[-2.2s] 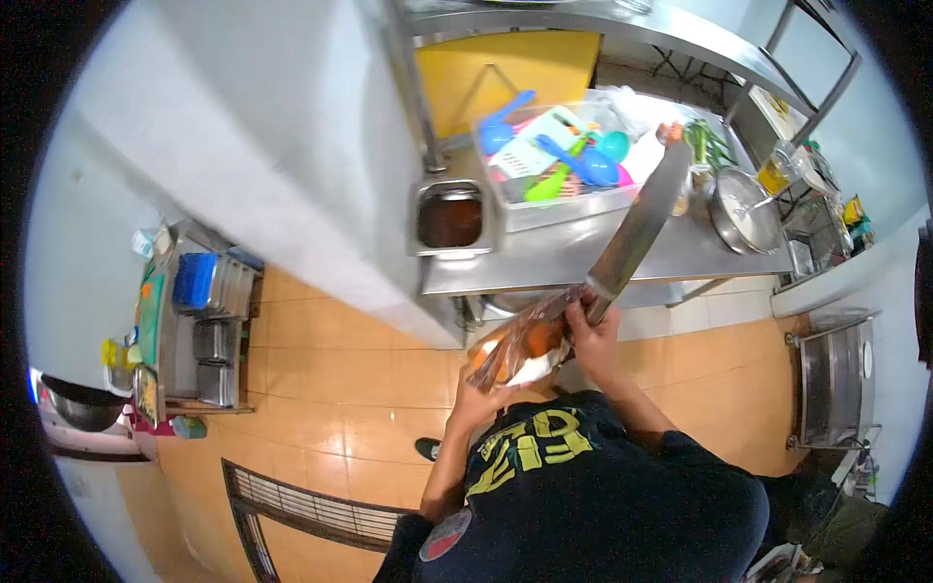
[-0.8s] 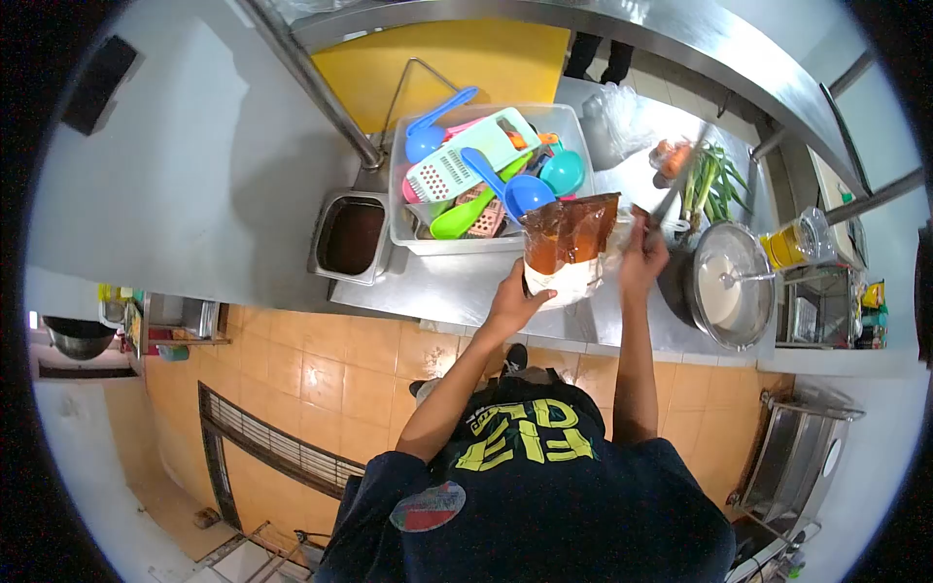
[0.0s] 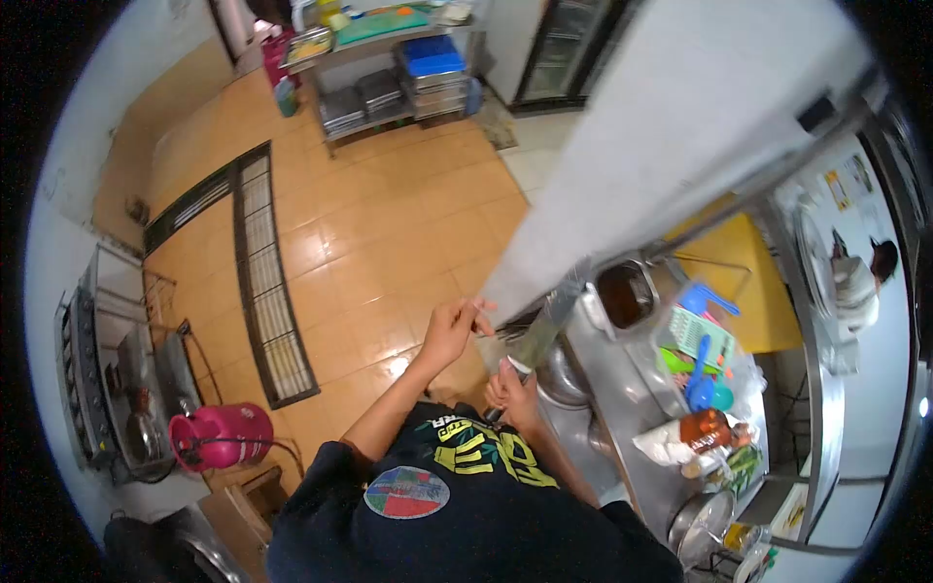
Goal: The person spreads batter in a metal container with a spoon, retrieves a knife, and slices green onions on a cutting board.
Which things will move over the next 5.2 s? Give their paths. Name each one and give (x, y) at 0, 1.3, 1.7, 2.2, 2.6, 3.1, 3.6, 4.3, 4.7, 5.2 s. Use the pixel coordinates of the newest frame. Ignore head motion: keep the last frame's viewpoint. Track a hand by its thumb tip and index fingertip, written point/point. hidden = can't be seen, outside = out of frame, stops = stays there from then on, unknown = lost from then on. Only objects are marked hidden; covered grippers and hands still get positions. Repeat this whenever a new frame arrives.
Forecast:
large kitchen knife: (539, 338) (379, 64) (397, 42) (418, 12) (404, 25) (415, 33) (414, 20) (404, 25) stops
green onion stalk: hidden (408, 7) (408, 7) (408, 7) (408, 7) (409, 5) outside (358, 30) (354, 29) (352, 36)
left hand: (479, 304)/(489, 312) (335, 19)/(346, 25) (342, 76)/(347, 82) (354, 28)/(355, 30) (362, 20)/(362, 10) (391, 3)/outside outside (360, 30)/(366, 36) (368, 25)/(374, 20) (373, 23)/(372, 20)
right hand: (503, 360)/(503, 375) (377, 75)/(387, 83) (393, 49)/(402, 54) (413, 19)/(410, 25) (408, 29)/(411, 34) (422, 31)/(428, 37) (422, 18)/(427, 25) (409, 23)/(414, 31) (404, 26)/(406, 35) (400, 24)/(403, 31)

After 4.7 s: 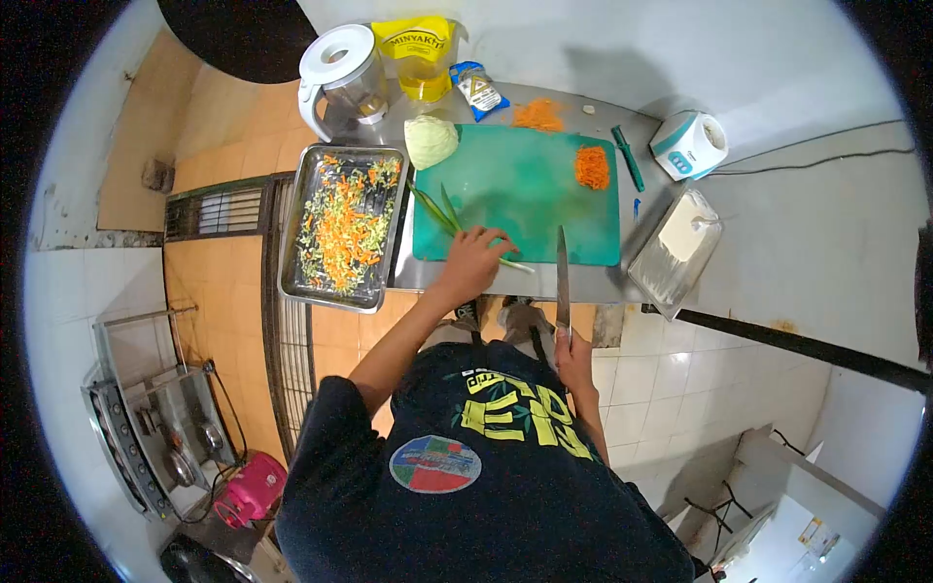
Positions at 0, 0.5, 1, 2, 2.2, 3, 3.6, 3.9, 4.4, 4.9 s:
large kitchen knife: (563, 296) (565, 276) (562, 258) (550, 239) (547, 238) (545, 249) (548, 230) (545, 228) (542, 231) (552, 220)
green onion stalk: (455, 233) (450, 233) (459, 227) (502, 235) stops
left hand: (489, 263)/(510, 249) (508, 228)/(510, 212) (527, 207)/(528, 197) (533, 196)/(527, 192) stops
right hand: (561, 329)/(556, 330) (557, 316)/(555, 316) (554, 296)/(572, 270) (544, 279)/(558, 248) (539, 279)/(554, 245) (541, 293)/(552, 260) (542, 270)/(555, 239) (539, 272)/(551, 240) (536, 276)/(548, 241) (548, 260)/(559, 229)

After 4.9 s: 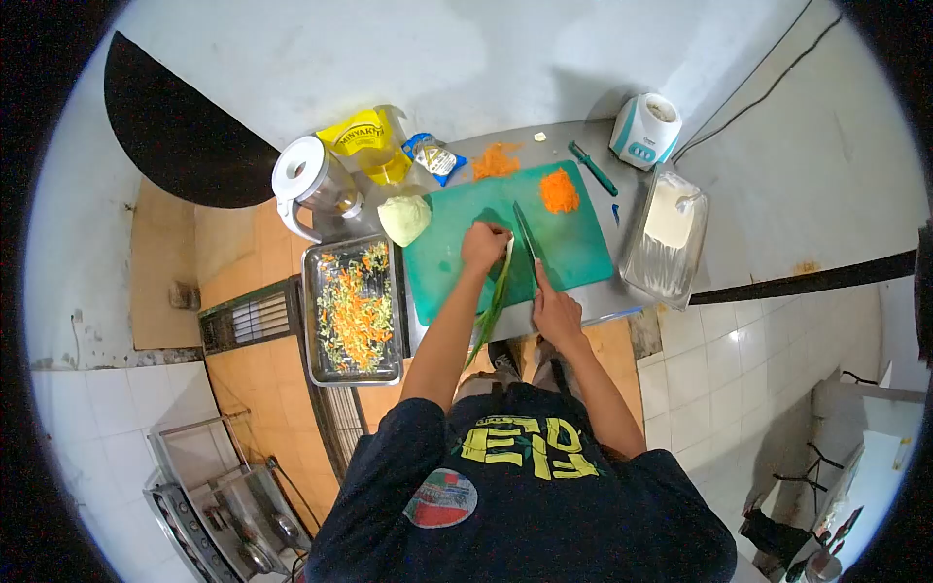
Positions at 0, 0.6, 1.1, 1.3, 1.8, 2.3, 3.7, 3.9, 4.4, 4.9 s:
large kitchen knife: (532, 255) (526, 261) (531, 281) (531, 273) (530, 258) (529, 266) (545, 260) (554, 274) (563, 291) (579, 291)
green onion stalk: (500, 289) (499, 292) (499, 292) (500, 291) (499, 291) (500, 291) (500, 284) (500, 252) (516, 254) (458, 276)
left hand: (508, 235)/(505, 236) (507, 235)/(503, 235) (507, 234)/(503, 234) (508, 234)/(503, 234) (506, 235)/(505, 236) (507, 235)/(506, 237) (499, 240)/(481, 226) (471, 246)/(448, 236) (482, 257)/(485, 240) (431, 309)/(429, 301)
right hand: (540, 294)/(540, 261) (535, 303)/(534, 269) (541, 321)/(541, 285) (542, 313)/(541, 278) (539, 300)/(539, 267) (537, 309)/(538, 275) (551, 300)/(555, 267) (559, 312)/(566, 279) (563, 320)/(575, 287) (578, 324)/(584, 306)

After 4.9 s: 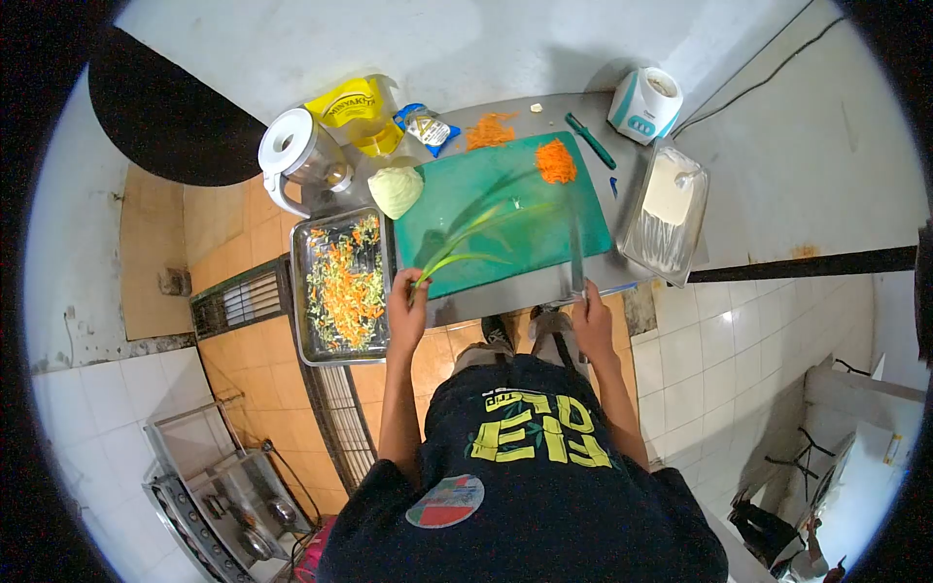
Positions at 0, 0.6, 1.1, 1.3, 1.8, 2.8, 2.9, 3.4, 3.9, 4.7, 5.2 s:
large kitchen knife: (577, 264) (474, 240) (487, 243) (497, 248) (529, 259) (551, 232) (545, 229) (558, 228) (564, 238) (534, 261) (538, 264)
green onion stalk: (452, 248) (383, 276) (389, 273) (401, 264) (456, 235) (488, 231) (489, 230) (496, 216) (486, 207) (495, 214) (495, 216)
left hand: (424, 283)/(422, 274) (374, 341)/(370, 335) (382, 337)/(377, 331) (392, 321)/(388, 316) (453, 264)/(453, 259) (469, 257)/(463, 254) (469, 254)/(463, 250) (473, 241)/(470, 232) (474, 240)/(467, 232) (492, 242)/(481, 236) (491, 243)/(481, 242)
right hand: (576, 298)/(582, 280) (475, 267)/(482, 250) (496, 273)/(499, 253) (508, 277)/(512, 260) (537, 279)/(537, 266) (567, 262)/(565, 249) (566, 261)/(564, 248) (576, 262)/(574, 247) (579, 271)/(576, 253) (569, 298)/(554, 270) (574, 296)/(557, 268)

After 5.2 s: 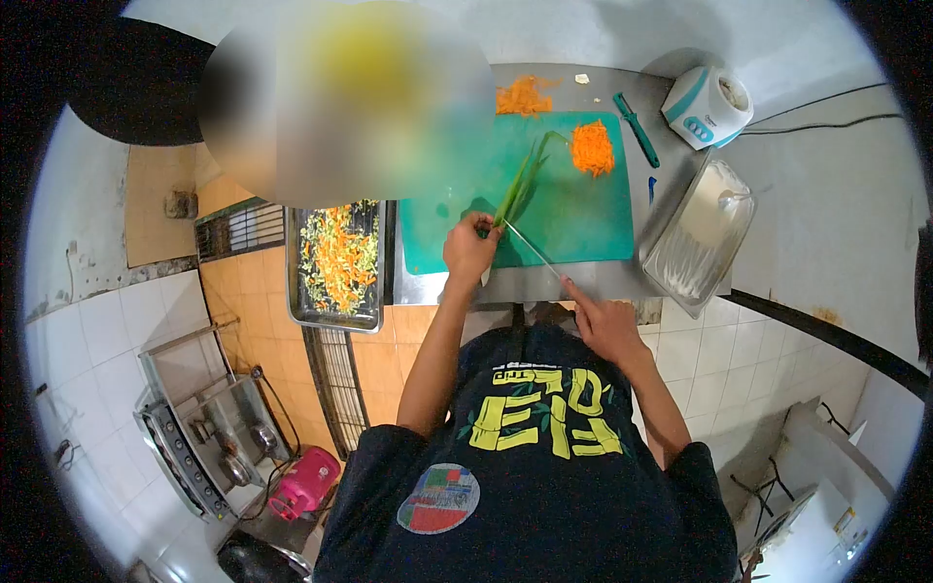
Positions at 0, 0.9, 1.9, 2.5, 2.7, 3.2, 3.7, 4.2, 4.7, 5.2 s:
green onion stalk: (512, 198) (508, 203) (508, 205) (503, 203) (503, 204) (510, 219) (511, 218) (510, 214) stops

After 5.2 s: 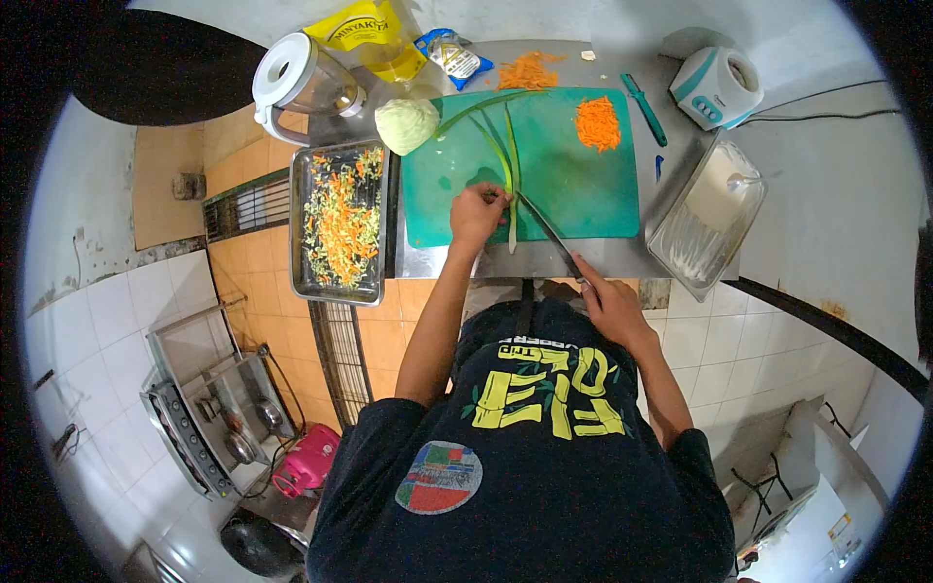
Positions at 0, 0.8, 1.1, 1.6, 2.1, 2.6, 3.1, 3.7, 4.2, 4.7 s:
green onion stalk: (512, 181) (512, 180) (512, 179) (511, 178) (508, 179) (509, 178) (521, 173) (520, 175) (521, 173) (531, 180)

